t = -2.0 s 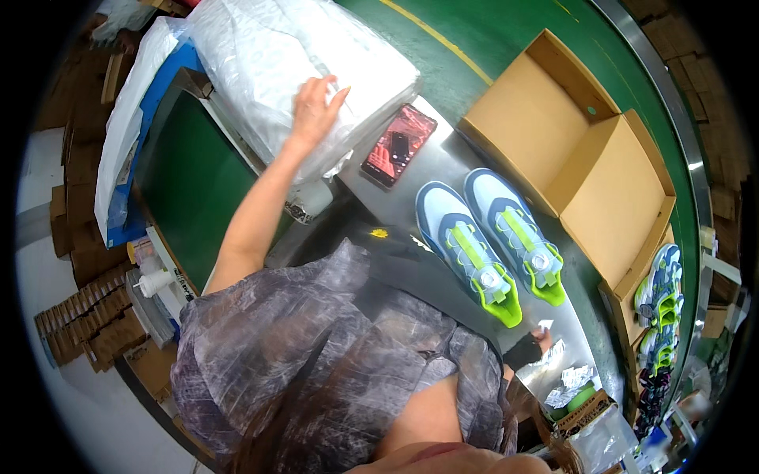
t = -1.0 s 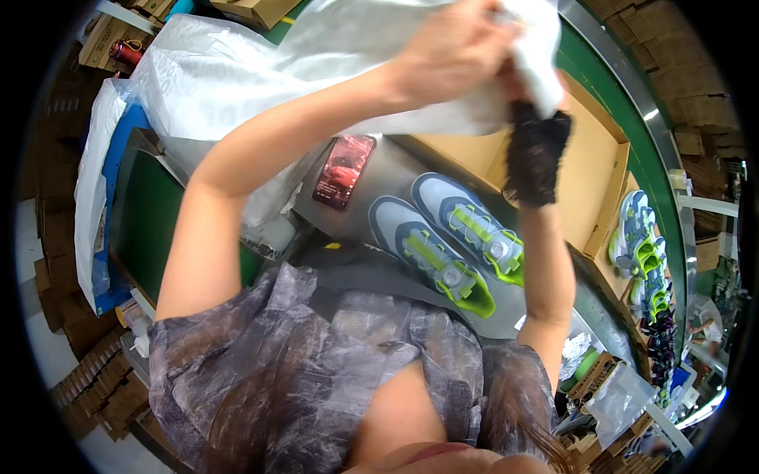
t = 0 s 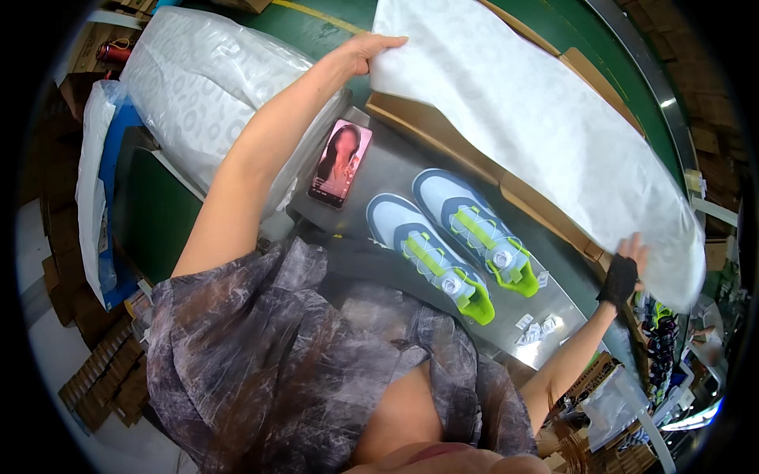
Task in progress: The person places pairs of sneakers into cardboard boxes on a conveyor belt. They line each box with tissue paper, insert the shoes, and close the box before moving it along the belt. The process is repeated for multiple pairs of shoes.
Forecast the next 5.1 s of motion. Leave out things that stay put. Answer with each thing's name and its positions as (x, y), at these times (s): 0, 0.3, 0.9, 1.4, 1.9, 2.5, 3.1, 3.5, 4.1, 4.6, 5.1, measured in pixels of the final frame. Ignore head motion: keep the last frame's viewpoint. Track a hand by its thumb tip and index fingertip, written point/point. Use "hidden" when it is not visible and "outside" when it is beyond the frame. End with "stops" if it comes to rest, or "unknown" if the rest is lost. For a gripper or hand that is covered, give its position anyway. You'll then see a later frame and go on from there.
brown cardboard shoebox: (504, 178) (504, 178) (504, 178) (504, 178) (511, 83) (492, 95) (516, 82) (566, 116) (520, 96) (472, 109) (135, 222)
blue and lime sneaker: (428, 256) (428, 256) (534, 100) (464, 98) hidden hidden hidden hidden hidden hidden hidden
blue and lime sneaker: (476, 230) (476, 230) (476, 230) (476, 230) (476, 230) (464, 236) (479, 16) (511, 100) hidden hidden hidden
white patterned tissue sheet: (546, 124) (525, 128) (555, 128) (545, 92) (521, 84) (508, 81) (508, 81) (508, 81) hidden hidden hidden
small white desiccant packet: hidden hidden hidden hidden hidden hidden (553, 285) (553, 285) (553, 285) (553, 285) (535, 278)
left hand: (410, 38)/(407, 43) (394, 42)/(393, 45) (409, 45)/(407, 44) (477, 52)/(466, 60) (456, 105)/(448, 63) (444, 251)/(482, 222) (444, 28)/(438, 30) (510, 99)/(497, 110) (459, 78)/(449, 82) (332, 44)/(356, 41) (135, 248)/(159, 220)
right hand: (621, 247)/(638, 246) (530, 288)/(539, 279) (539, 157)/(541, 154) (429, 129)/(435, 115) (528, 160)/(546, 149) (528, 251)/(515, 241) (537, 165)/(543, 160) (536, 202)/(563, 199) (518, 201)/(518, 162) (606, 242)/(626, 232) (534, 275)/(544, 269)

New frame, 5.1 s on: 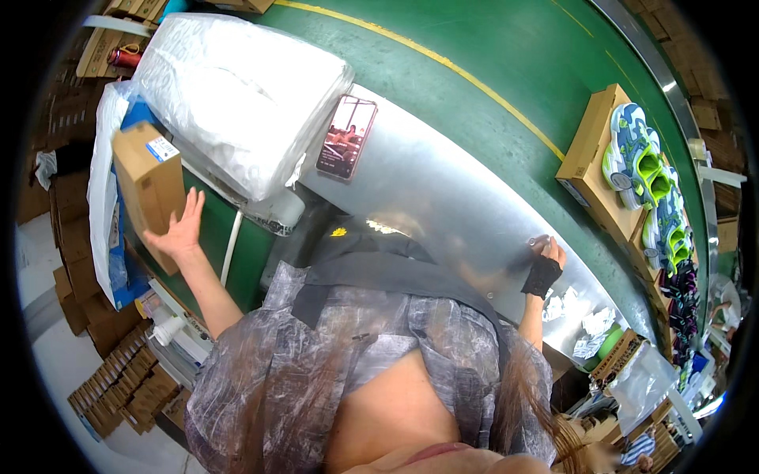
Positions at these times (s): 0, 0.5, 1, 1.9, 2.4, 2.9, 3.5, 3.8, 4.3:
brown cardboard shoebox: (149, 190) (162, 256) (162, 256) hidden hidden hidden hidden hidden hidden
small white desiccant packet: (547, 245) (467, 195) (414, 165) (489, 153) (566, 139) (510, 100) (478, 100) stops
brown cardboard shoebox: (596, 160) (596, 160) (596, 160) (614, 150) (582, 120) (594, 125) (543, 122) (547, 110) (487, 46)
blue and lime sneaker: (626, 154) (626, 154) (627, 146) (456, 233) stops
blue and lime sneaker: (648, 160) (648, 160) (656, 162) (470, 192) stops
left hand: (147, 219)/(172, 198) (464, 184)/(465, 192) (408, 158)/(412, 160) (491, 149)/(487, 152) (559, 148)/(572, 134) (517, 112)/(517, 99) (284, 102)/(276, 94) (261, 104)/(256, 106) (219, 82)/(220, 91)
right hand: (545, 243)/(555, 237) (480, 203)/(492, 183) (621, 169)/(637, 172) (580, 186)/(604, 159) (586, 211)/(615, 195) (650, 212)/(665, 209) (551, 275)/(565, 285) (578, 215)/(593, 212) (435, 99)/(488, 39)

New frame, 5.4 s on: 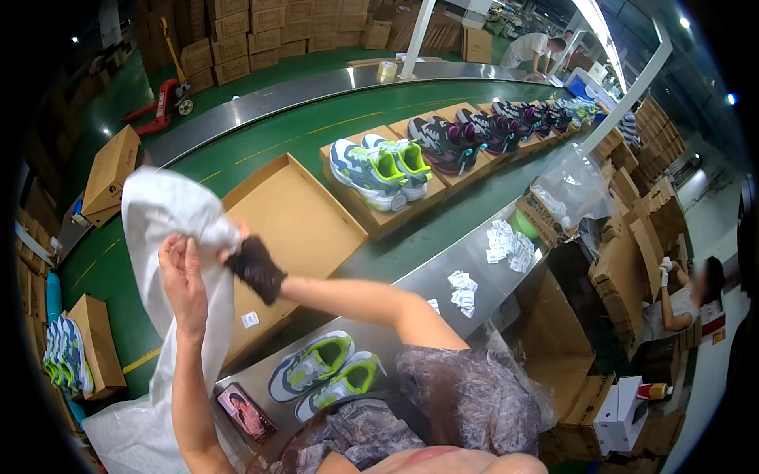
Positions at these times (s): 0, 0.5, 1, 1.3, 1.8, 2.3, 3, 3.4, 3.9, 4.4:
brown cardboard shoebox: (279, 243) (279, 243) (279, 243) (279, 243) (279, 243) (279, 243) (279, 243) (279, 243) (198, 282) (207, 283)
blue and lime sneaker: (340, 386) (340, 386) (340, 386) (317, 398) (204, 321) (230, 235) hidden hidden hidden hidden
blue and lime sneaker: (311, 365) (311, 365) (311, 365) (311, 365) (311, 365) (311, 365) (311, 365) (283, 364) (164, 304) (217, 277)
white patterned tissue sheet: (178, 284) (265, 221) (289, 205) (249, 223) (207, 253) (195, 297) (193, 275) (198, 282) stops
left hand: (191, 248)/(183, 237) (191, 339)/(169, 317) (169, 346)/(179, 346) (187, 342)/(192, 340) (182, 393)/(172, 382) (172, 400)/(169, 395) (209, 309)/(188, 295) (282, 380)/(260, 349) (170, 316)/(169, 311) (190, 304)/(204, 301)
right hand: (223, 256)/(228, 224) (385, 149)/(417, 141) (340, 208)/(339, 186) (362, 391)/(351, 382) (238, 296)/(232, 284) (253, 214)/(246, 219) (243, 261)/(250, 234) (338, 339)/(339, 340) (253, 273)/(260, 275) (282, 294)/(271, 264)

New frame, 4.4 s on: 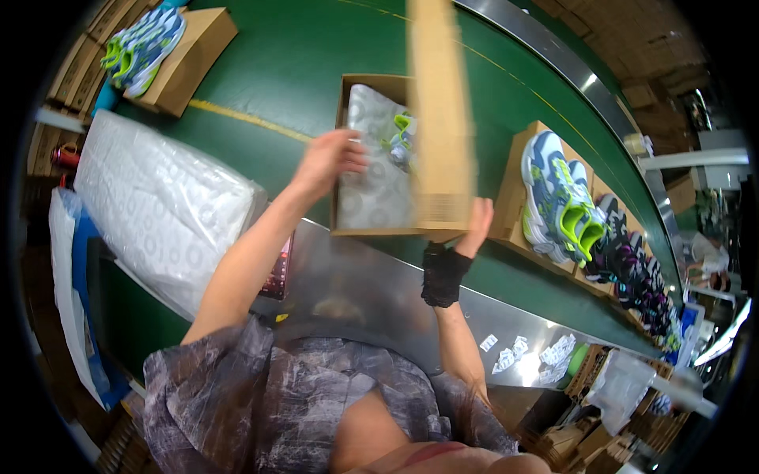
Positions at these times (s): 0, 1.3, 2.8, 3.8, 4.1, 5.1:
brown cardboard shoebox: (403, 148) (124, 231) hidden hidden hidden hidden
brown cardboard shoebox: (522, 196) (522, 196) (526, 211) (457, 218) (457, 209) (433, 257)
blue and lime sneaker: (550, 196) (542, 185) (368, 327) stops
blue and lime sneaker: (580, 207) (578, 201) (378, 281) stops
small white desiccant packet: hidden hidden hidden (451, 239) (375, 182) (375, 182)
white patterned tissue sheet: hidden hidden hidden (190, 238) (151, 257) (502, 180)
left hand: (347, 131)/(359, 141) (106, 292)/(122, 265) (404, 263)/(402, 237) (195, 233)/(190, 232) (109, 227)/(111, 226) (321, 130)/(295, 107)
right hand: (443, 229)/(471, 204) (532, 226)/(554, 204) (545, 297)/(577, 280) (449, 256)/(467, 234) (398, 250)/(410, 228) (615, 314)/(640, 321)

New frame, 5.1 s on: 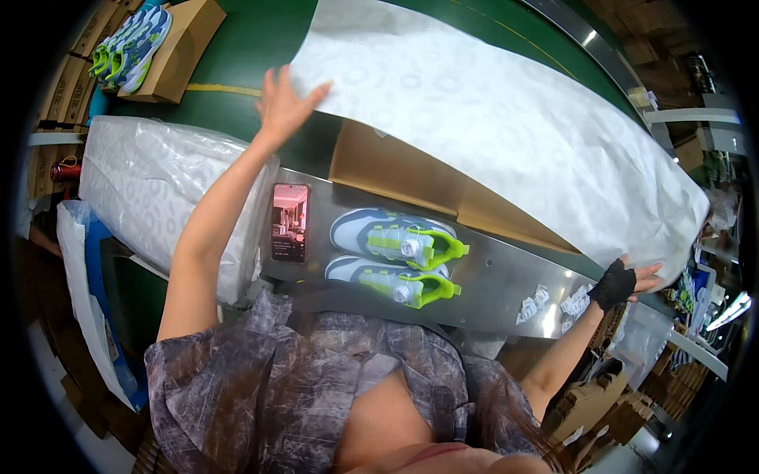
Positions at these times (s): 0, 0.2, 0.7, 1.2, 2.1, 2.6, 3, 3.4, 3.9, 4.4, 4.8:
brown cardboard shoebox: (451, 196) (451, 196) (451, 196) (451, 196) (451, 196) (451, 196) (451, 196) (409, 95) (365, 91) (376, 226) (417, 246)
blue and lime sneaker: (393, 282) (393, 282) (393, 282) (421, 154) hidden hidden hidden hidden hidden hidden hidden
blue and lime sneaker: (397, 238) (397, 238) (397, 238) (397, 238) (397, 238) (389, 214) (372, 86) (414, 108) hidden hidden hidden
white patterned tissue sheet: (510, 118) (503, 114) (498, 140) (502, 147) (425, 122) (407, 112) (407, 112) (407, 112) hidden hidden hidden
left hand: (325, 88)/(295, 71) (316, 54)/(328, 86) (324, 107)/(326, 111) (301, 111)/(299, 102) (385, 158)/(382, 131) (359, 248)/(369, 199) (369, 93)/(368, 92) (339, 88)/(355, 93) (318, 64)/(354, 78) (346, 223)/(356, 155) (344, 235)/(325, 166)
right hand: (632, 257)/(657, 265) (595, 212)/(619, 197) (458, 297)/(458, 286) (460, 175)/(475, 176) (532, 237)/(524, 239) (456, 242)/(465, 215) (434, 225)/(444, 212) (445, 186)/(461, 168) (444, 176)/(426, 131) (469, 145)/(512, 109) (498, 149)/(530, 120)

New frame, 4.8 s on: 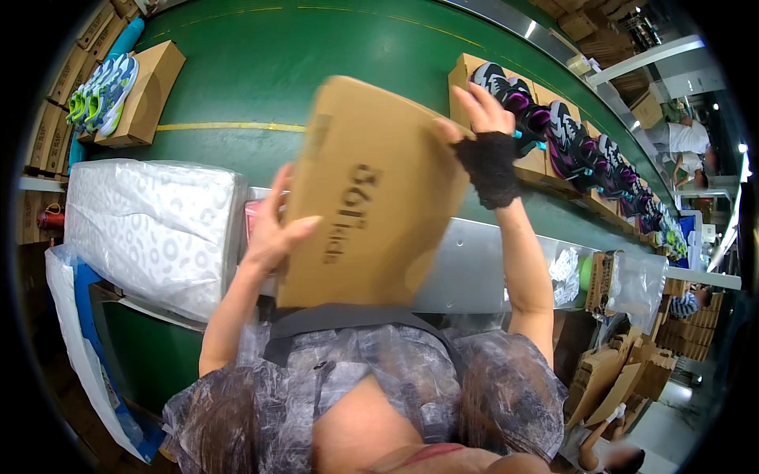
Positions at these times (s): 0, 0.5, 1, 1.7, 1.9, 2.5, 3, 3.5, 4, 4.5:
brown cardboard shoebox: (370, 196) (124, 305) (158, 386) (158, 386) hidden hidden hidden hidden hidden hidden
brown cardboard shoebox: (480, 113) (480, 113) (480, 113) (463, 132) (435, 139) (419, 134) stops
black and purple sneaker: (498, 104) (501, 118) (392, 274) stops
black and purple sneaker: (527, 113) (526, 109) (398, 236) (389, 239) stops
small white desiccant packet: hidden hidden hidden hidden hidden (548, 272) (346, 147) hidden hidden hidden
white patterned tissue sheet: hidden hidden hidden hidden hidden (179, 231) (171, 246) (304, 109) (409, 139) (441, 152)
left hand: (314, 221)/(291, 168) (139, 375)/(151, 351) (397, 208)/(383, 190) (419, 199)/(413, 170) (372, 199)/(352, 192) (189, 223)/(187, 218) (142, 240)/(141, 244) (329, 75)/(333, 84) (366, 166)/(352, 148) (287, 126)/(290, 140)
right hand: (439, 123)/(463, 92) (507, 126)/(518, 119) (429, 288)/(426, 268) (505, 186)/(544, 155) (539, 223)/(544, 219) (540, 261)/(544, 258) (443, 156)/(436, 153) (415, 180)/(408, 166) (590, 189)/(585, 188) (469, 259)/(486, 240)

